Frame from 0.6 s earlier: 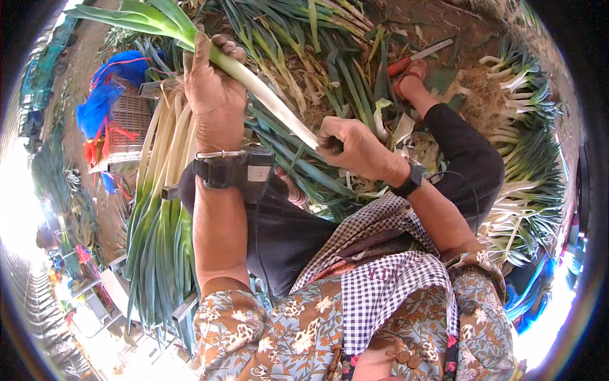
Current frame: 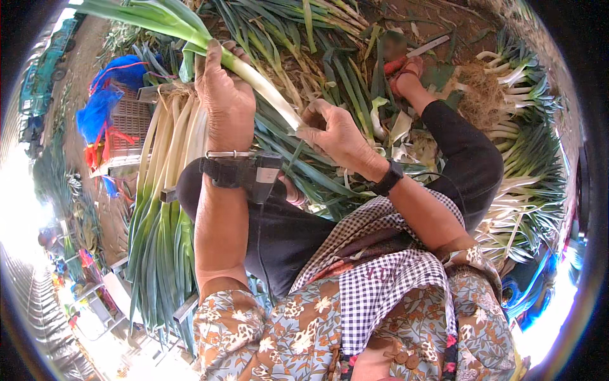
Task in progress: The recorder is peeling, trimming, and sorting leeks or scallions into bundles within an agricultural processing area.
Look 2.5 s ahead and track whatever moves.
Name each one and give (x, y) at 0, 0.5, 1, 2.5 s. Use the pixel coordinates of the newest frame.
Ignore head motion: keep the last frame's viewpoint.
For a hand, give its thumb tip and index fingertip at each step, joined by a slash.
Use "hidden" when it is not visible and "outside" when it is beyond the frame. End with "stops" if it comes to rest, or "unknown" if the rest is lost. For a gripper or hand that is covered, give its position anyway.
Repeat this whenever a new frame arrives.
leek with white stalk and green leaves: (231, 62) (202, 75) (206, 79) (210, 89)
left hand: (210, 43)/(213, 41) (160, 60)/(165, 59) (138, 61)/(169, 38) (122, 86)/(175, 66)
right hand: (302, 132)/(308, 120) (365, 148)/(366, 140) (334, 139)/(329, 132) (357, 98)/(351, 91)

